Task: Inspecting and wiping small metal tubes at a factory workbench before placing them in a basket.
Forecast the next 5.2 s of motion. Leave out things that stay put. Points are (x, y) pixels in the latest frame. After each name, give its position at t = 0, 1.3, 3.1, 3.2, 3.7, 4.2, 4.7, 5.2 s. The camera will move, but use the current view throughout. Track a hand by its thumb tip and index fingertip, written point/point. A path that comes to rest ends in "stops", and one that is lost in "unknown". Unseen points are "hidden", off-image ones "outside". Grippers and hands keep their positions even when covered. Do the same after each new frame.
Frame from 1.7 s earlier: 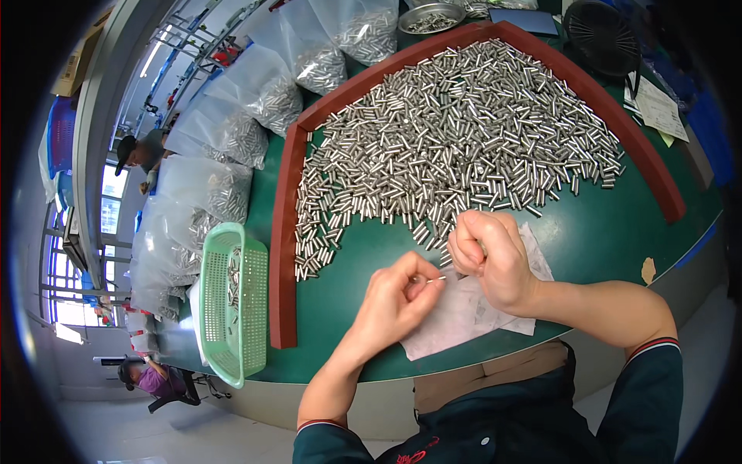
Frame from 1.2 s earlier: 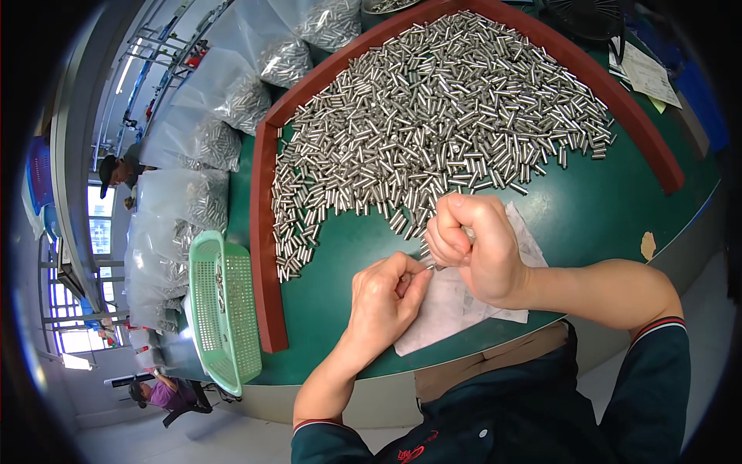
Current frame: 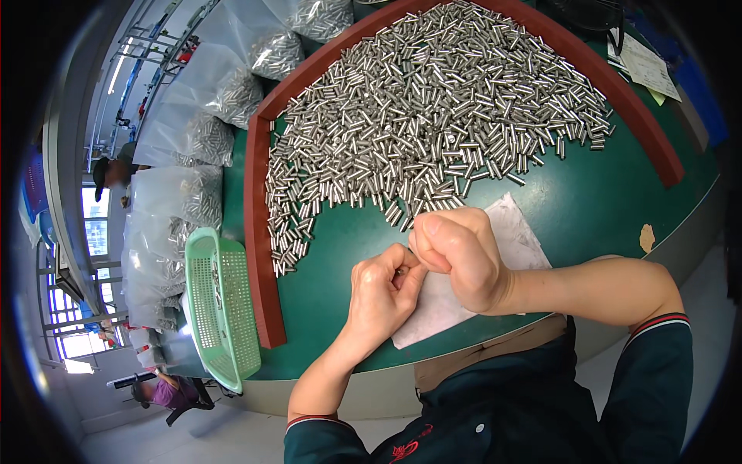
left hand: (419, 266)/(411, 271) (334, 218)/(355, 227) (342, 214)/(363, 210) (333, 210)/(360, 213) (388, 205)/(376, 207) (360, 203)/(362, 207) (360, 217)/(365, 207) (367, 223)/(372, 221)
right hand: (429, 232)/(443, 255) (438, 199)/(464, 240) unknown

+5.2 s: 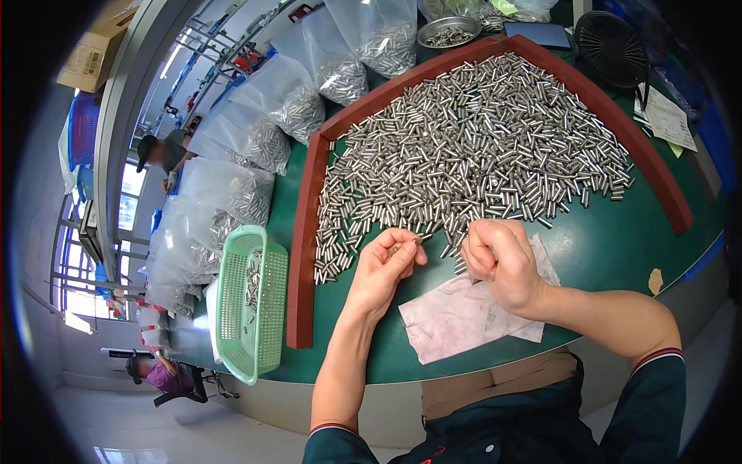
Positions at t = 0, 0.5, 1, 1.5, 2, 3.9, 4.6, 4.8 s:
small metal tube: (422, 238) (457, 285) (456, 286) (438, 274) (418, 260) hidden hidden hidden
left hand: (412, 246)/(416, 245) (451, 292)/(444, 288) (448, 291)/(442, 290) (451, 289)/(443, 291) (409, 259)/(416, 258) (426, 243)/(408, 246) (418, 251)/(424, 248) (415, 249)/(423, 246)
right hand: (475, 230)/(490, 264) (485, 221)/(500, 261) (482, 230)/(492, 267) (471, 248)/(482, 283) (478, 242)/(494, 276) (473, 228)/(490, 265) stops

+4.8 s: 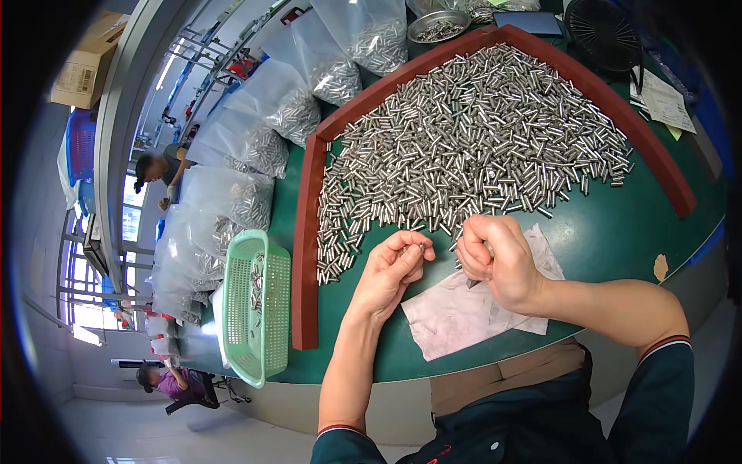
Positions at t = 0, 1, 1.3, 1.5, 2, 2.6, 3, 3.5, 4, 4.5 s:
small metal tube: hidden hidden hidden hidden hidden hidden (375, 266) (378, 260) (414, 255) (411, 256)
left hand: (416, 246)/(424, 244) (379, 229)/(384, 247) (404, 239)/(398, 231) (414, 238)/(408, 230) (395, 240)/(402, 233) (392, 236)/(405, 233) (352, 238)/(351, 247) (377, 267)/(371, 260) (405, 253)/(412, 252) (405, 252)/(414, 255)

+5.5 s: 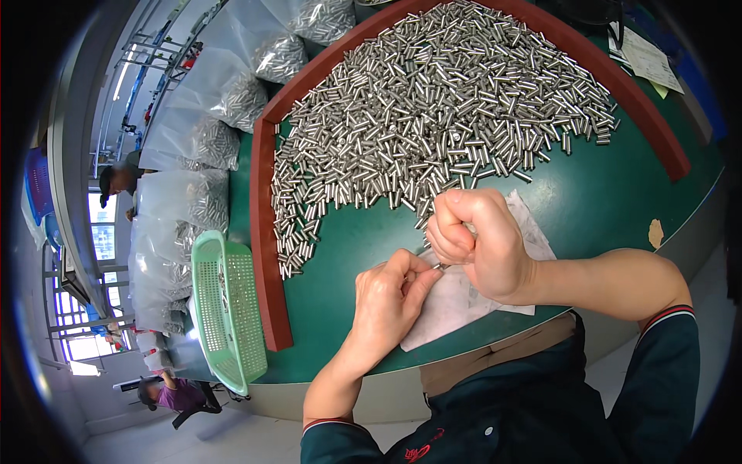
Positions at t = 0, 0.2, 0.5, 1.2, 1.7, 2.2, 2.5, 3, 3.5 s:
pointed metal deburring tool: (445, 264) (445, 264) (441, 267) (448, 247) (445, 264) (442, 258) (446, 265) (451, 257) (456, 248)
small metal tube: (436, 267) (436, 267) (433, 270) (429, 266) (363, 236) (358, 230) hidden hidden hidden
left hand: (431, 275)/(416, 277) (431, 274)/(416, 276) (430, 274)/(416, 279) (421, 267)/(410, 270) (354, 230)/(370, 240) (350, 223)/(373, 232) (292, 243)/(305, 246) (234, 275)/(219, 266) (390, 225)/(385, 224)
right hand: (448, 197)/(472, 243) (448, 199)/(472, 243) (444, 218)/(462, 252) (449, 175)/(479, 223) (437, 197)/(470, 237) (440, 184)/(473, 226) (448, 187)/(479, 230) unknown

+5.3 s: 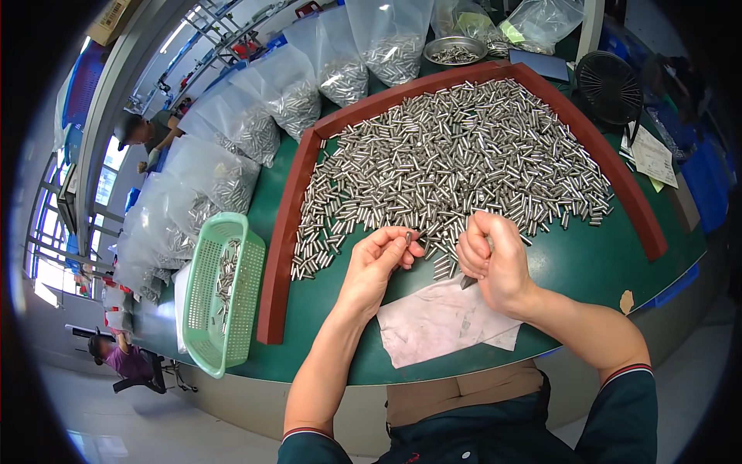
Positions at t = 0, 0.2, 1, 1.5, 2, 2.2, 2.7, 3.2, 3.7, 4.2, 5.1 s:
small metal tube: hidden hidden hidden hidden hidden hidden hidden (412, 242) (427, 253) (446, 295) (444, 296)
left hand: (403, 238)/(413, 236) (395, 234)/(409, 231) (430, 247)/(412, 249) (398, 242)/(403, 235) (392, 245)/(395, 231) (390, 248)/(388, 231) (403, 249)/(397, 233) (408, 249)/(406, 242) (418, 262)/(415, 258) (439, 300)/(427, 301) (436, 302)/(426, 301)

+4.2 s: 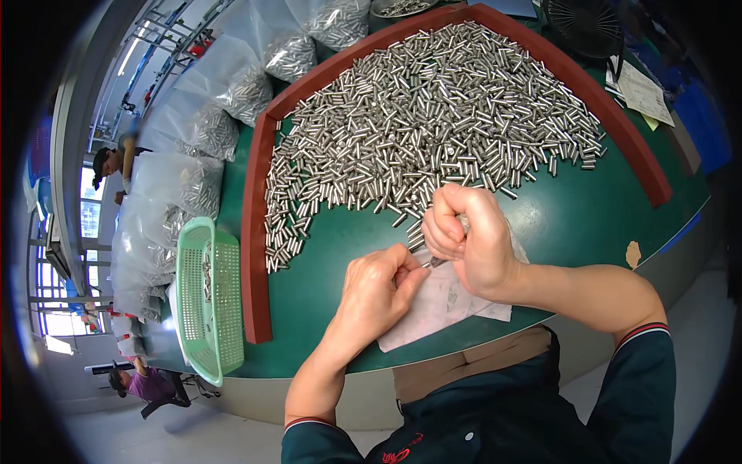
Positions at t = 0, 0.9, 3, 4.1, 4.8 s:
pointed metal deburring tool: (438, 261) (436, 262) (445, 245) (447, 244) (443, 252)
small metal tube: hidden hidden (370, 216) (365, 215) (419, 266)
left hand: (420, 272)/(406, 275) (417, 275)/(406, 274) (363, 215)/(368, 209) (358, 217)/(368, 210) (419, 270)/(409, 266)
right hand: (445, 187)/(462, 232) (437, 197)/(460, 241) (444, 176)/(463, 217) (444, 175)/(463, 215) (446, 178)/(465, 225)

